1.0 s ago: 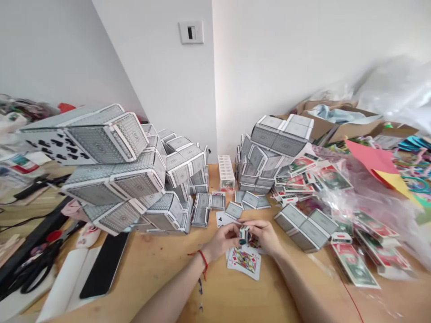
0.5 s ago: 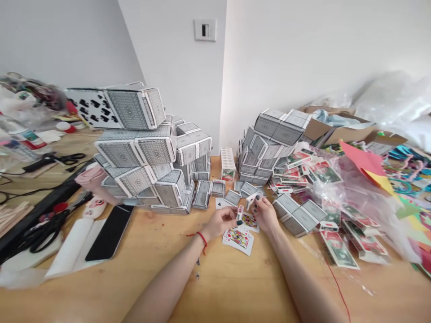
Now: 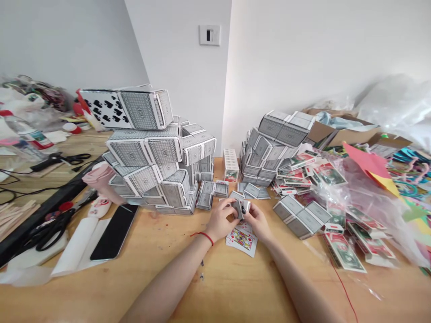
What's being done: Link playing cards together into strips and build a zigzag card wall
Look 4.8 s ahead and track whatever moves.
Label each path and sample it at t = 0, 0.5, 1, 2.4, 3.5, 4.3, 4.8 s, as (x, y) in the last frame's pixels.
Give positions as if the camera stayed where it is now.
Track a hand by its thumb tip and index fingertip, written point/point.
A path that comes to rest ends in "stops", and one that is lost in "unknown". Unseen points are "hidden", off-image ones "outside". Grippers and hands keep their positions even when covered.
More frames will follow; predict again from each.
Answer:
folded grey-backed card link: (241, 209) (239, 209) (239, 209) (239, 219) (241, 208) (240, 210) (238, 208)
left hand: (237, 219)/(236, 219) (236, 221)/(238, 221) (233, 221)/(233, 222) (236, 230)/(240, 226) (239, 212)/(232, 211) (240, 220)/(241, 202) (237, 217)/(237, 200)
right hand: (243, 211)/(241, 208) (242, 210)/(244, 213) (242, 209)/(241, 201) (238, 219)/(233, 213) (242, 212)/(245, 197) (247, 208)/(244, 198) (243, 209)/(240, 214)

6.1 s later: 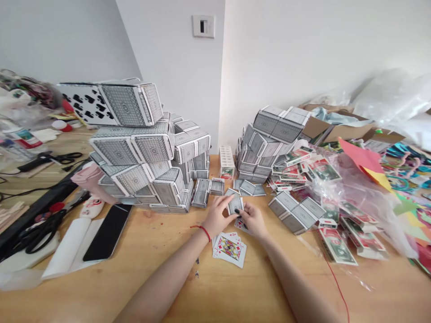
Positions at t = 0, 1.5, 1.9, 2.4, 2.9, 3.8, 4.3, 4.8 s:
folded grey-backed card link: (236, 205) (231, 210) (231, 211) (243, 200) (249, 201) stops
folded grey-backed card link: (232, 192) (232, 192) (232, 192) (232, 192) (232, 192) (232, 192) (239, 201) (230, 205)
black-suit face card: (241, 224) (241, 224) (241, 224) (241, 224) (243, 222) (257, 202) (258, 199) (247, 205)
left hand: (236, 215)/(234, 196) (228, 206)/(227, 214) (226, 203)/(223, 216) (217, 199)/(223, 198) (232, 258)/(237, 228) (229, 209)/(232, 201) (239, 210)/(238, 195) (229, 214)/(228, 196)
right hand: (237, 209)/(238, 210) (235, 209)/(236, 222) (235, 209)/(237, 223) (248, 203)/(244, 210) (246, 228)/(247, 217) (255, 203)/(258, 204) (258, 201)/(258, 199) (245, 211)/(245, 198)

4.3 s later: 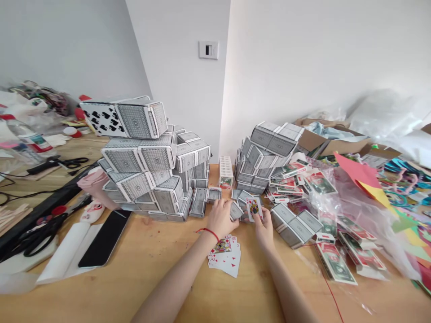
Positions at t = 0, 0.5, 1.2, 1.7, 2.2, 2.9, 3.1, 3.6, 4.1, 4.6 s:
folded grey-backed card link: (235, 211) (226, 214) (222, 215) (219, 217) (220, 217) (220, 218) (220, 218) (218, 214) (219, 215) (220, 217)
black-suit face card: (254, 209) (243, 215) (239, 217) (236, 220) (237, 222) (235, 224) (234, 223) (233, 217) (233, 220) (232, 220)
left hand: (236, 220)/(235, 204) (226, 223)/(226, 205) (223, 217)/(226, 204) (220, 212)/(224, 205) (221, 213)/(225, 205) (223, 217)/(227, 208) (223, 217)/(228, 209) (221, 211)/(222, 202) (223, 212)/(221, 209) (223, 213)/(223, 210)
right hand: (255, 212)/(256, 209) (242, 221)/(243, 208) (238, 226)/(238, 211) (236, 230)/(235, 213) (237, 233)/(236, 216) (234, 233)/(237, 221) (233, 232)/(237, 220) (238, 220)/(238, 211) (235, 219)/(239, 224) (232, 220)/(236, 225)

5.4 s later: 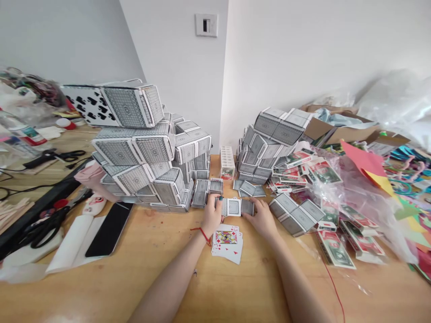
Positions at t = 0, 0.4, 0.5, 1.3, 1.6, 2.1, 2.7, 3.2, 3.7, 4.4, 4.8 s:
folded grey-backed card link: (247, 207) (246, 208) (246, 208) (242, 214) (240, 213) (242, 214) (243, 214) (242, 214) (242, 211) (241, 215) (240, 216)
left hand: (220, 200)/(222, 198) (216, 198)/(216, 196) (216, 198)/(216, 196) (224, 204)/(225, 201) (225, 204)/(226, 202) (227, 206)/(228, 203) (226, 205)/(227, 204) (224, 205)/(226, 204) stops
right hand: (244, 212)/(248, 198) (241, 216)/(243, 199) (241, 216)/(243, 199) (237, 222)/(236, 203) (233, 221)/(235, 203) (238, 210)/(244, 211) (238, 210)/(245, 213) (237, 211)/(243, 211) (235, 217)/(240, 202) (236, 224)/(237, 204) (235, 226)/(236, 207)

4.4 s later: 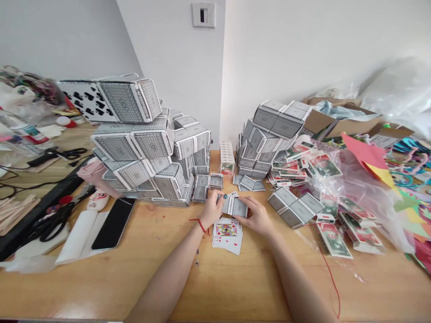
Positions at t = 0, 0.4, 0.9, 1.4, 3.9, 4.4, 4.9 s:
folded grey-backed card link: (240, 208) (239, 210) (238, 211) (239, 202) (215, 197) stops
folded grey-backed card link: (224, 203) (223, 204) (224, 206) (225, 194) (202, 184) stops
ace of clubs card: (234, 195) (234, 195) (234, 195) hidden (225, 210) (228, 209) (230, 210)
left hand: (223, 198)/(224, 197) (222, 198)/(223, 197) (223, 199)/(225, 199) (229, 202)/(227, 195) (209, 181)/(202, 182) unknown
right hand: (236, 217)/(236, 198) (235, 219)/(235, 201) (234, 220)/(234, 202) (234, 213)/(240, 194) (232, 220)/(226, 211) (232, 218)/(228, 203) (232, 218)/(230, 207)

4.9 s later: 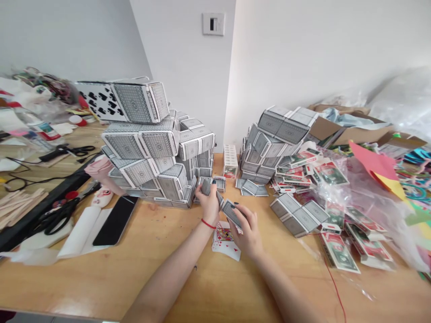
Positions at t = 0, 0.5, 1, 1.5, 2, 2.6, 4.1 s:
folded grey-backed card link: (219, 200) (220, 200) (220, 200) (220, 200) (221, 200) (223, 200) (231, 206)
folded grey-backed card link: (205, 187) (205, 187) (204, 187) (205, 187) (205, 187) (208, 187) (216, 191)
right hand: (234, 221)/(232, 210) (232, 223)/(226, 212) (231, 225)/(224, 213) (231, 225)/(225, 214) (231, 224)/(227, 214) (232, 223)/(231, 214) (234, 220)/(231, 227)

